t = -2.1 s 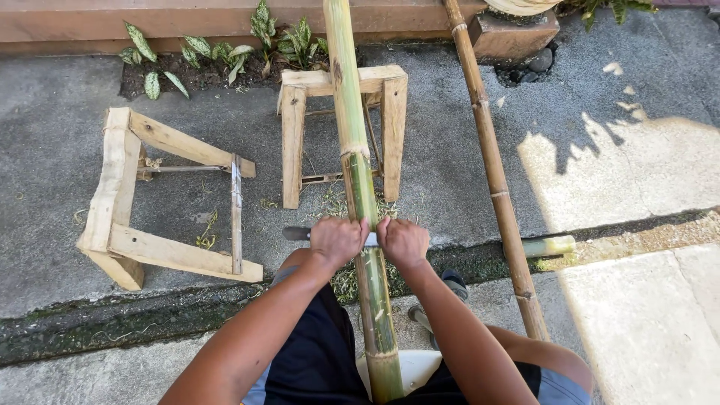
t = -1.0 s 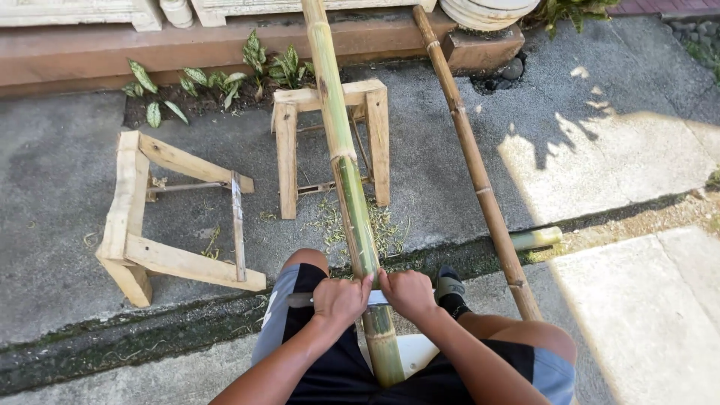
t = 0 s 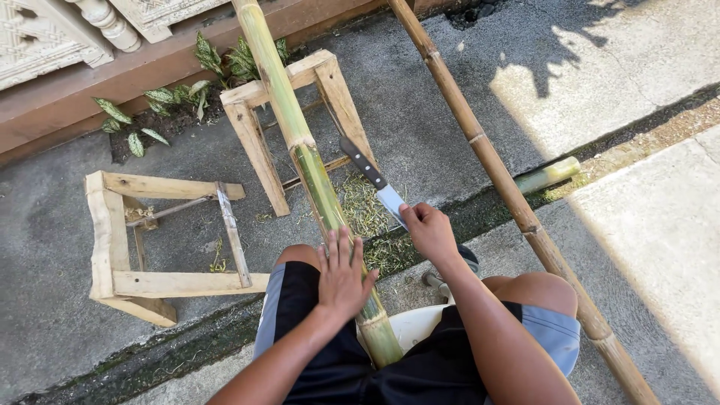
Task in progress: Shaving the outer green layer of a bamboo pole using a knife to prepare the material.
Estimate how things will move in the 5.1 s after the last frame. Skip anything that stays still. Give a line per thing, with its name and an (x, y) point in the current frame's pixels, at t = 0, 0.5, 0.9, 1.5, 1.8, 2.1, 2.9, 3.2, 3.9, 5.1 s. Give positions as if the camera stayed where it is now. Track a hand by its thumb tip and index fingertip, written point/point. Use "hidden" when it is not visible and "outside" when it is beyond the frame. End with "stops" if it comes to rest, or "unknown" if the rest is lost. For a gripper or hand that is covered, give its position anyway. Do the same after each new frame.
kitchen knife with dark handle: (386, 194) (400, 181) (405, 178) (392, 190) (373, 185) (372, 181) (372, 188) (372, 197) (297, 155) (295, 147)
left hand: (378, 268)/(356, 235) (355, 220)/(320, 195) (354, 197)/(316, 170) (327, 177)/(288, 164) (317, 157)/(300, 156) (294, 164)/(304, 158) (295, 168)/(311, 169) (265, 153)/(263, 150) (298, 135)/(298, 166) (295, 125)/(299, 152)
right hand: (401, 207)/(408, 221) (416, 195)/(420, 215) (419, 192)/(421, 212) (402, 199)/(406, 226) (383, 196)/(386, 218) (383, 191)/(384, 211) (384, 193)/(385, 217) (389, 192)/(395, 224) (304, 122)/(323, 138) (302, 116)/(318, 131)

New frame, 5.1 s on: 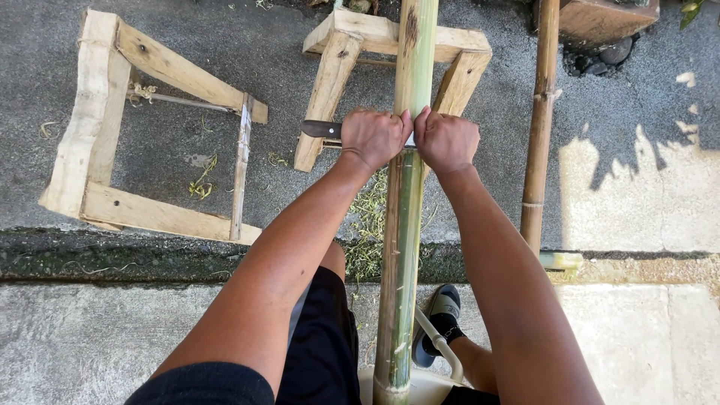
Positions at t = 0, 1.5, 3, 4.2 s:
kitchen knife with dark handle: (388, 136) (395, 130) (398, 120) (385, 189)
left hand: (409, 112)/(388, 144) (418, 108)/(393, 142) (420, 98)/(396, 130) (406, 170)/(387, 197)
right hand: (424, 107)/(428, 135) (429, 103)/(435, 134) (433, 95)/(440, 126) (423, 168)/(428, 195)

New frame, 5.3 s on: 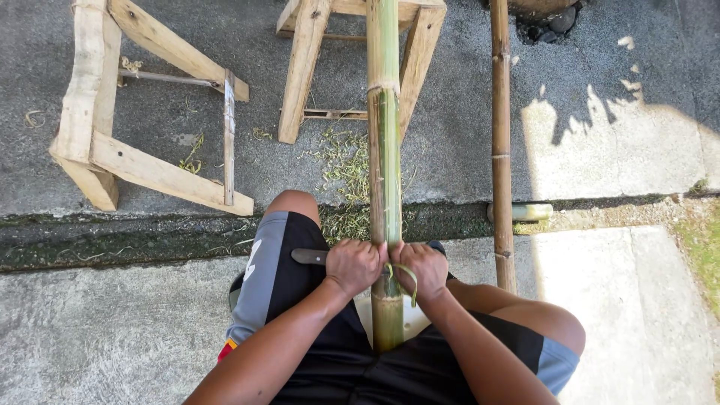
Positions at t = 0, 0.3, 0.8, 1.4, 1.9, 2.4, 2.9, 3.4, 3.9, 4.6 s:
kitchen knife with dark handle: (369, 262) (367, 241) (363, 109) (357, 88) (358, 106) (359, 108) (358, 110) (358, 125) (359, 125) (353, 227)
left hand: (384, 243)/(370, 262) (383, 223)/(368, 245) (383, 88)/(362, 118) (377, 67)/(360, 95) (374, 87)/(359, 112) (376, 88)/(359, 114) (375, 91)/(356, 117) (376, 107)/(358, 133) (376, 109)/(354, 133) (369, 209)/(353, 229)
right hand: (398, 242)/(404, 264) (396, 218)/(402, 241) (393, 84)/(399, 109) (388, 65)/(393, 91) (388, 83)/(393, 107) (388, 84)/(393, 109) (388, 85)/(393, 113) (388, 103)/(393, 130) (390, 105)/(393, 128) (381, 205)/(387, 228)

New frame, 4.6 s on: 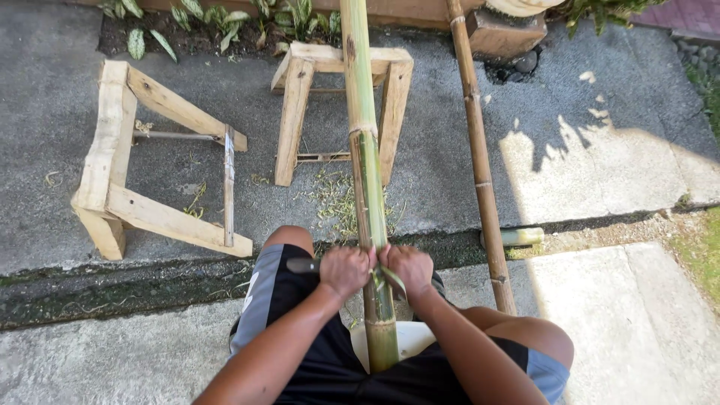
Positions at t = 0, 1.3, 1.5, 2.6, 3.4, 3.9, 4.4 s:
kitchen knife with dark handle: (360, 269) (348, 150) (350, 158) (370, 231) (381, 268) (456, 224) (507, 241)
left hand: (374, 250)/(360, 271) (361, 134)/(348, 155) (363, 142)/(350, 165) (386, 210)/(363, 232) (398, 247)/(375, 274) (458, 222)/(452, 238) (423, 202)/(403, 172)
right hand: (385, 246)/(394, 267) (373, 127)/(378, 148) (374, 137)/(380, 158) (397, 210)/(400, 227) (405, 241)/(419, 256) (431, 293)/(435, 276) (485, 252)/(489, 261)

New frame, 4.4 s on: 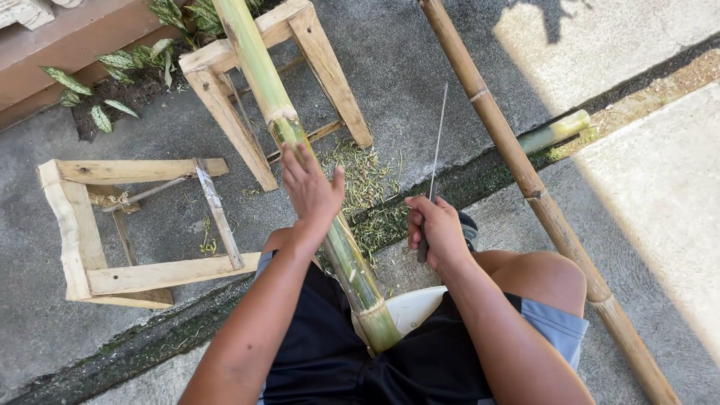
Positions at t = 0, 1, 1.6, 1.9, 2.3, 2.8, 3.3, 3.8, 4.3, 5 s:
kitchen knife with dark handle: (433, 177) (443, 166) (343, 208) (275, 199) (258, 147) (267, 122) (264, 121) (264, 121) (270, 140) (266, 130)
left hand: (340, 167)/(305, 145) (325, 163)/(291, 133) (341, 223)/(345, 226) (267, 196)/(274, 212) (256, 118)/(258, 157) (265, 94)/(265, 133) (262, 95)/(263, 129) (263, 96)/(264, 130) (268, 116)/(270, 146) (267, 106)/(265, 140)
right hand: (410, 200)/(420, 209) (418, 183)/(428, 194) (330, 272)/(346, 233) (301, 233)/(307, 229) (266, 110)/(293, 124) (276, 84)/(298, 109) (275, 84)/(293, 108) (275, 85)/(295, 107) (279, 105)/(297, 124) (278, 97)/(297, 119)

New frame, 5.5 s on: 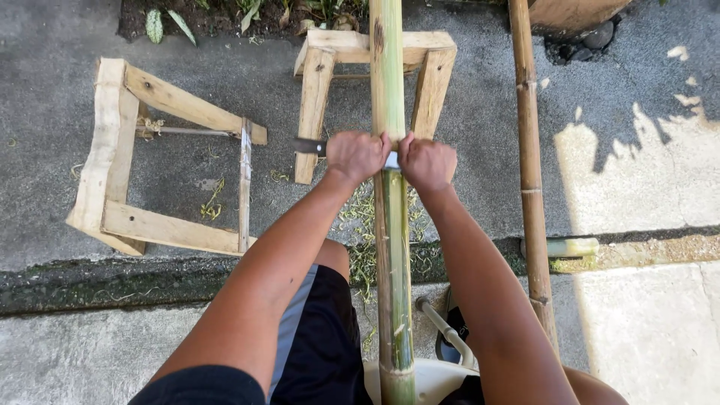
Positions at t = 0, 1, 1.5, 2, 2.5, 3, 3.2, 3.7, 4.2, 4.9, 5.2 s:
kitchen knife with dark handle: (375, 156) (370, 167) (370, 219) (370, 309) (401, 261) (486, 239) (492, 246) (429, 224) (431, 211) (416, 212) (416, 208)
green bamboo pole: (390, 201) (390, 201) (390, 201) (390, 201) (390, 201) (390, 201) (381, 204) (371, 198) (382, 195) (372, 199) (369, 201)
left hand: (388, 132)/(366, 162) (383, 145)/(367, 171) (386, 198)/(369, 223) (385, 290)/(370, 306) (411, 266)/(386, 281) (489, 234)/(467, 249) (409, 160)/(382, 153) (377, 140)/(368, 151) (394, 140)/(375, 148) (387, 134)/(369, 163) (381, 128)/(363, 156)
right hand: (407, 128)/(414, 161) (403, 145)/(407, 172) (406, 198)/(409, 220) (403, 287)/(408, 309) (477, 311)/(478, 316) (466, 283)/(468, 287) (487, 269)/(481, 286) (437, 238)/(437, 255) (436, 220)/(437, 244) (418, 214)/(418, 248) (420, 212)/(418, 243)

